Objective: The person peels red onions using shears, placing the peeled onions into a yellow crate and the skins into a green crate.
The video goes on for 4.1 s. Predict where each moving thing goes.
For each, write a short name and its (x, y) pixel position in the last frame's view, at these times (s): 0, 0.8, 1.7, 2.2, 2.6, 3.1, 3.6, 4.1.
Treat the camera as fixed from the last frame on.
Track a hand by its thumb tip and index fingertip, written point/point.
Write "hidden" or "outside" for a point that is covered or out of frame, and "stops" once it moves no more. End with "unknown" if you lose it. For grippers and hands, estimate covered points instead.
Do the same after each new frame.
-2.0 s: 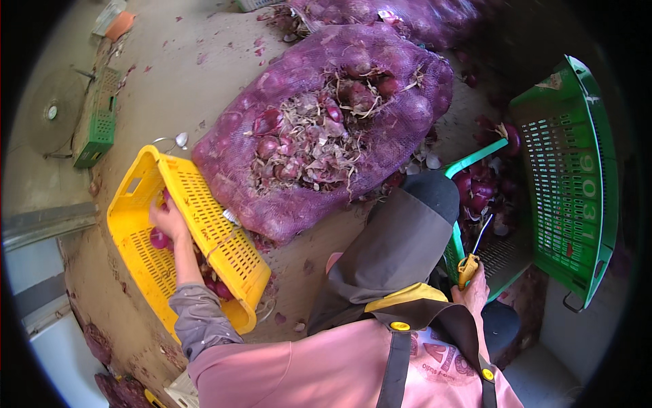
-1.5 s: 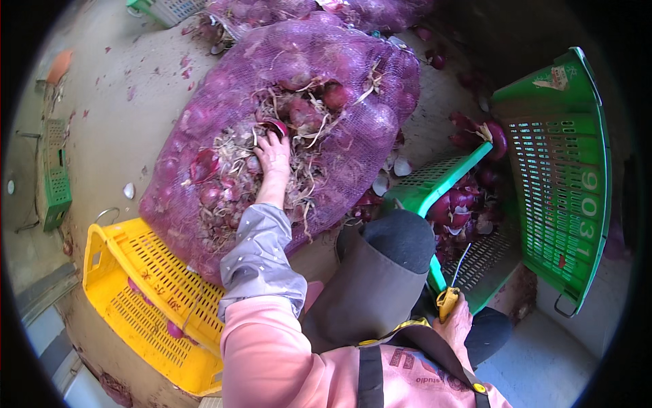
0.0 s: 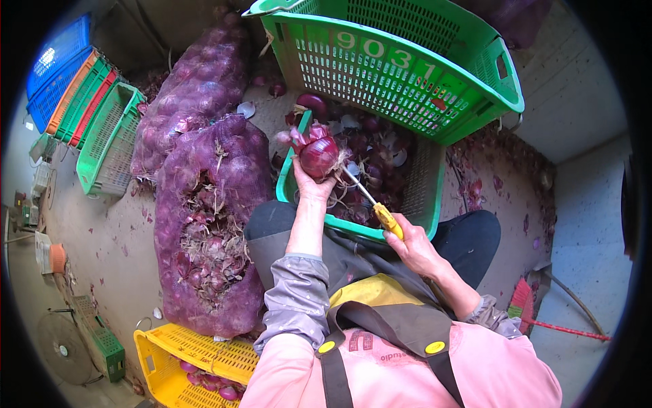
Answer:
yellow air gun with metal nozzle: (386, 218) (372, 213) (374, 213) (381, 214) (402, 223) (413, 214) (409, 227) (403, 233)
left hand: (295, 153)/(315, 145) (296, 155)/(317, 145) (295, 154)/(321, 145) (292, 151)/(321, 139) (292, 146)/(317, 136) stops
right hand: (385, 237)/(388, 219) (369, 228)/(371, 213) (373, 229)/(374, 210) (383, 231)/(380, 215) (404, 239)/(399, 235) (411, 233)/(411, 237) (409, 242)/(407, 244) (402, 250)/(396, 238)

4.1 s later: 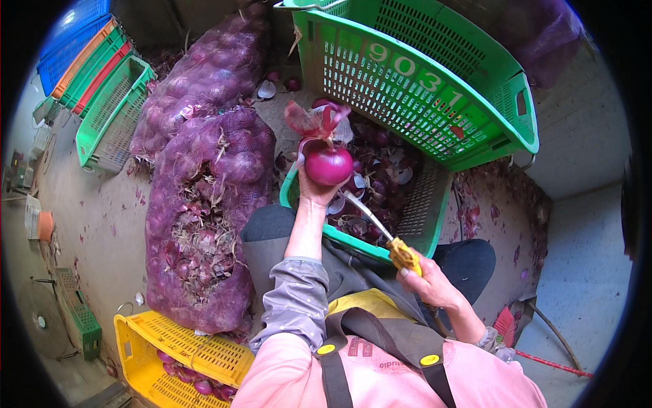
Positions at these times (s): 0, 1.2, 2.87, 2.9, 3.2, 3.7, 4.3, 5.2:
yellow air gun with metal nozzle: (403, 256) (357, 255) (386, 248) (385, 245) (387, 240) (399, 236) (379, 231) (383, 237)
red onion: (328, 164) (376, 201) hidden hidden hidden hidden hidden hidden
red onion: hidden hidden (211, 239) (211, 236) (203, 217) (275, 121) (324, 156) (328, 159)
left hand: (300, 153)/(324, 143) (339, 163)/(364, 167) (228, 240)/(206, 236) (228, 239)/(206, 236) (183, 219)/(194, 212) (237, 133)/(260, 111) (296, 152)/(324, 146) (298, 152)/(330, 148)
right hand: (401, 273)/(396, 260) (367, 220)/(395, 178) (391, 269)/(392, 234) (391, 268)/(392, 234) (387, 262)/(393, 230) (395, 263)/(403, 231) (378, 250)/(383, 233) (387, 249)/(389, 231)

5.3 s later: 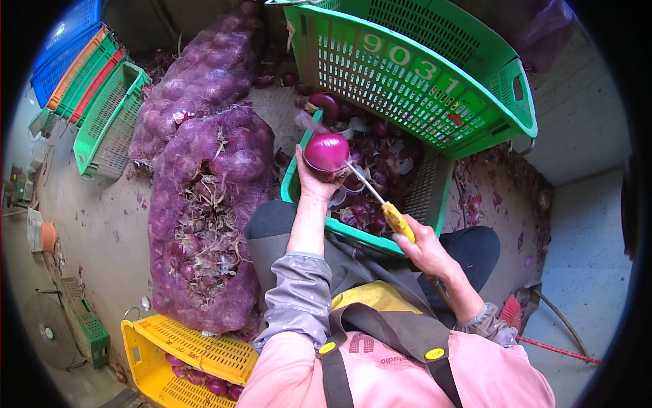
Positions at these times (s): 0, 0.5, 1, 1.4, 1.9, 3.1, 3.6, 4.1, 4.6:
yellow air gun with metal nozzle: (396, 220) (412, 228) (414, 225) (409, 225) (405, 215) (372, 239) (372, 239) (384, 216) (397, 212)
red onion: (327, 154) (331, 151) (332, 158) (338, 160) (341, 168) (350, 174) (369, 191) (178, 296) hidden
left hand: (294, 148)/(327, 144) (305, 146)/(326, 137) (300, 143)/(331, 138) (317, 146)/(332, 136) (315, 145)/(331, 145) (330, 149)/(343, 146) (308, 157)/(315, 157) (166, 300)/(172, 280) (180, 375)/(178, 377)
right hand: (395, 237)/(396, 222) (413, 248)/(408, 239) (414, 243)/(410, 233) (410, 242)/(406, 231) (405, 232)/(404, 222) (388, 219)/(393, 201) (368, 210)/(384, 156) (383, 255)/(371, 215) (398, 246)/(388, 208)

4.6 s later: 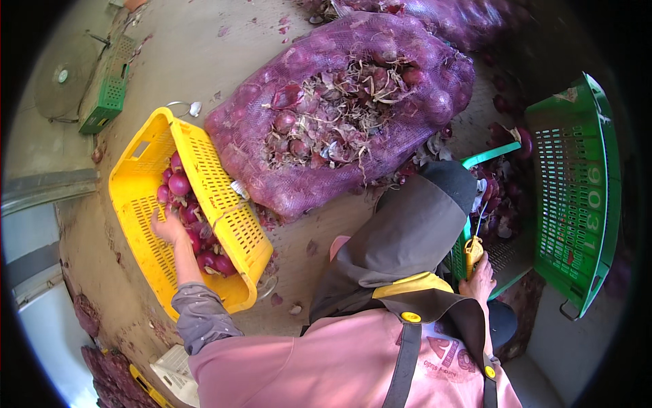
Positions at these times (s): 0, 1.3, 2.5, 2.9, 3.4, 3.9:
yellow air gun with metal nozzle: (473, 253) (452, 266) (456, 235) (458, 240) (465, 247) (462, 251)
red onion: hidden (351, 112) (493, 171) (491, 171) (488, 169) (492, 173)
left hand: (168, 204)/(164, 204) (344, 100)/(352, 108) (483, 142)/(501, 161) (485, 143)/(493, 160) (481, 142)/(492, 161) (486, 141)/(499, 164)
right hand: (467, 281)/(490, 252) (445, 280)/(474, 259) (474, 260)/(484, 253) (476, 263)/(490, 254) (480, 269)/(494, 259) (486, 271)/(495, 263)

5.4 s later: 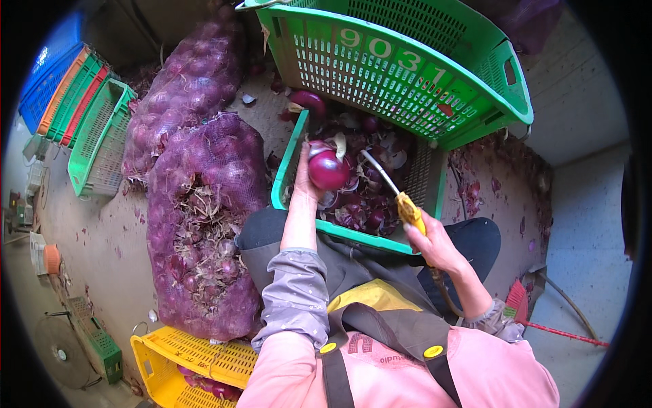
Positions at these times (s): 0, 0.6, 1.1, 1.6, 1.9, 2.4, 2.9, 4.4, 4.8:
yellow air gun with metal nozzle: (410, 212) (401, 223) (401, 215) (401, 208) (399, 203) (384, 235) (387, 241) (361, 226) (391, 227)
red onion: (329, 169) (331, 166) (373, 200) (239, 240) (188, 376) hidden hidden hidden hidden
red onion: hidden hidden hidden (229, 266) (229, 266) (229, 266) (227, 265) (321, 158) (316, 149)
left hand: (305, 143)/(326, 144) (310, 145)/(321, 138) (330, 157)/(334, 150) (216, 246)/(225, 219) (179, 382)/(181, 371) (191, 344)/(186, 347) (237, 269)/(229, 256) (292, 156)/(312, 150) (288, 149)/(302, 143)
right hand: (406, 231)/(407, 227) (395, 241)/(400, 224) (369, 208)/(376, 178) (403, 213)/(415, 184) (406, 215)/(405, 191) (395, 255)/(393, 230) (394, 262)/(396, 230) (362, 245)/(374, 230) (384, 242)/(395, 231)

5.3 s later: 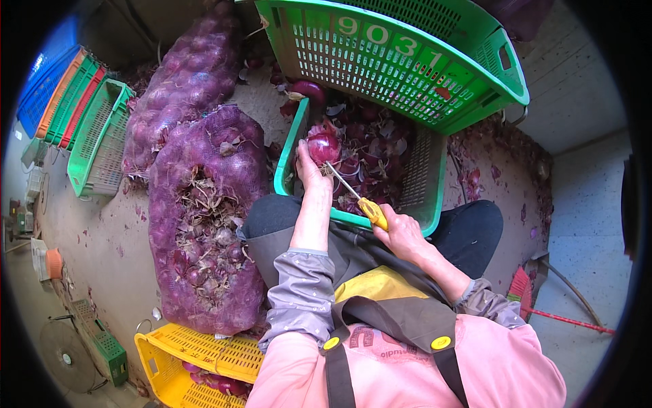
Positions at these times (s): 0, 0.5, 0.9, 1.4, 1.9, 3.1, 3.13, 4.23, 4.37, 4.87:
yellow air gun with metal nozzle: (372, 212) (377, 211) (378, 204) (401, 190) (412, 213) (408, 235) (409, 232) (378, 229) stops
red onion: (323, 148) (319, 144) (317, 143) (320, 145) (327, 143) (332, 154) (332, 152) (378, 171) (392, 182) (321, 190)
left hand: (300, 142)/(304, 146) (290, 138)/(306, 136) (301, 135)/(287, 135) (290, 135)/(312, 133) (298, 136)/(319, 126) (300, 139)/(325, 129) (300, 139)/(325, 128) (366, 147)/(377, 143) (392, 152)/(395, 144) (297, 177)/(320, 166)
right hand: (374, 229)/(384, 214) (381, 227)/(392, 213) (381, 219)/(394, 209) (398, 210)/(402, 205) (409, 233)/(410, 226) (410, 249)/(407, 241) (410, 252)/(407, 245) (398, 178)/(385, 177) (402, 170)/(393, 173) (371, 199)/(373, 150)

